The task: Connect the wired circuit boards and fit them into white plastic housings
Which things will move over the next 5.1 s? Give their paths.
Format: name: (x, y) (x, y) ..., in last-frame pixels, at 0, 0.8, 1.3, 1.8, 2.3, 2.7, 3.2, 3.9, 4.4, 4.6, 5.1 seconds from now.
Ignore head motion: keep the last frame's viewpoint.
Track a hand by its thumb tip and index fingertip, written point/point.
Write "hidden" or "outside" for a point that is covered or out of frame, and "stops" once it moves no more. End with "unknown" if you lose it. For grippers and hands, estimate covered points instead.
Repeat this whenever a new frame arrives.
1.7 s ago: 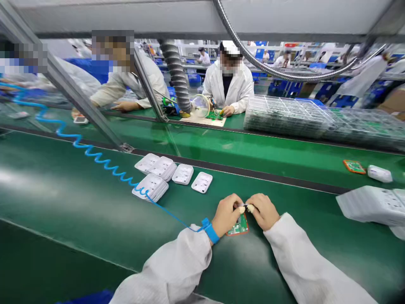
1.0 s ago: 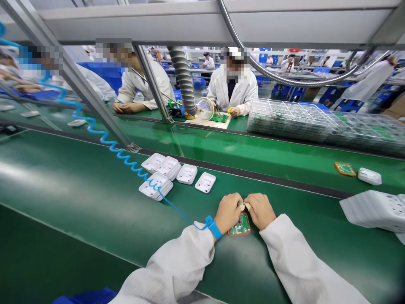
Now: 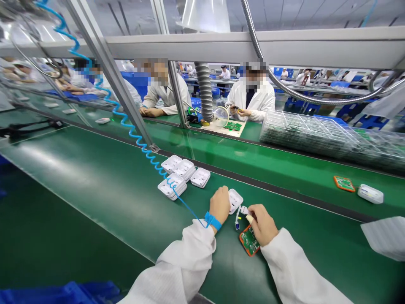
orange-edged green circuit board with wires: (250, 241) (263, 238) (265, 236) (271, 226) (276, 218) (275, 217) (276, 218) (274, 229) (272, 238) (271, 241) (281, 165)
white plastic housing: (233, 201) (251, 214) (249, 215) (248, 213) (250, 215) (250, 216) (250, 217) (250, 213) (252, 216) (255, 215) (291, 160)
left hand: (224, 195)/(227, 194) (245, 215)/(250, 199) (246, 209)/(250, 203) (244, 204)/(246, 202) (246, 206)/(249, 206) (246, 206)/(249, 205) (246, 207)/(250, 205) (244, 204)/(249, 200) (248, 207)/(254, 205) (243, 202)/(248, 196) (234, 195)/(236, 189)
right hand: (251, 216)/(248, 213) (259, 210)/(254, 206) (256, 211)/(255, 203) (250, 215)/(248, 213) (252, 216)/(250, 217) (253, 215)/(250, 216) (251, 218)/(248, 218) (252, 217)/(256, 211) (253, 222)/(251, 212) (256, 216)/(256, 211) (273, 194)/(276, 186)

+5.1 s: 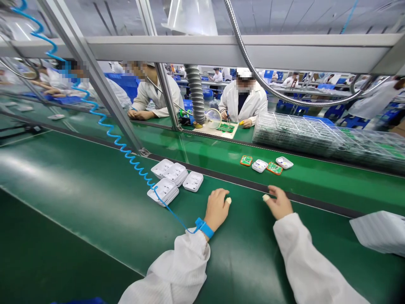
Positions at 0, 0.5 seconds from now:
left hand: (227, 199)/(229, 192) (206, 189)/(204, 180)
right hand: (266, 195)/(268, 187) (251, 211)/(248, 205)

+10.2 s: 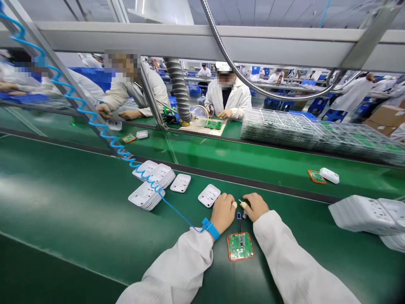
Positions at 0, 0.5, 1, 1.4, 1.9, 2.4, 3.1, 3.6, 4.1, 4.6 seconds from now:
white plastic housing: (209, 195) (209, 195) (209, 195) (209, 195) (209, 195) (213, 197) (234, 210) (232, 214) stops
orange-edged green circuit board with wires: (240, 246) (240, 247) (239, 238) (238, 237) (237, 239) (234, 240) (241, 230) (242, 235) (239, 231) (256, 217)
left hand: (233, 204)/(234, 205) (240, 220)/(242, 218) (242, 218)/(245, 214) (240, 219)/(244, 217) (238, 213)/(240, 210) (205, 192)/(208, 193) (231, 214)/(236, 196) (232, 207)/(234, 201) stops
right hand: (245, 203)/(244, 200) (252, 214)/(250, 215) (251, 215)/(249, 216) (250, 216)/(248, 219) (248, 211)/(245, 206) (235, 212)/(236, 212) (245, 207)/(238, 201) (242, 208)/(236, 206) (241, 206)/(239, 203) (237, 212)/(236, 214)

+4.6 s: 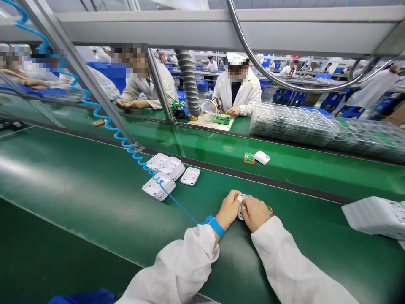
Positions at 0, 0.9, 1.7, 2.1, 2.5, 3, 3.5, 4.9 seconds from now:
white plastic housing: (244, 208) (243, 208) (241, 204) (242, 205) (242, 202) (276, 155) stops
orange-edged green circuit board with wires: (270, 211) (268, 211) hidden hidden (256, 226) hidden hidden hidden
white plastic housing: (190, 176) (190, 176) (190, 176) (190, 176) (190, 176) (192, 174) (237, 190) (232, 200)
left hand: (241, 198)/(243, 197) (240, 199)/(243, 198) (237, 196)/(242, 191) (240, 196)/(246, 192) (225, 185)/(226, 180) (196, 181)/(192, 175) (237, 201)/(238, 190) (153, 292)/(154, 271)
right hand: (246, 206)/(244, 208) (246, 207)/(243, 208) (245, 207)/(248, 203) (246, 208)/(246, 199) (247, 197)/(248, 195) (253, 189)/(254, 178) (246, 195)/(242, 187) unknown

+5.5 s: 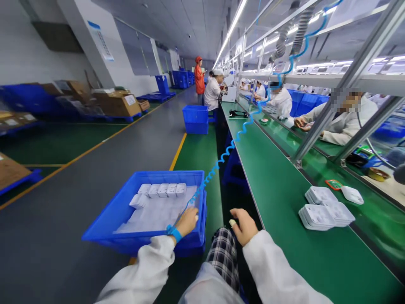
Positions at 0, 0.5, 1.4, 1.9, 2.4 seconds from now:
left hand: (197, 217)/(201, 214) (246, 193)/(249, 192) (301, 300)/(312, 263) (265, 299)/(281, 285) (232, 264)/(239, 254)
right hand: (233, 223)/(230, 214) (241, 230)/(239, 228) (305, 291)/(302, 289) unknown

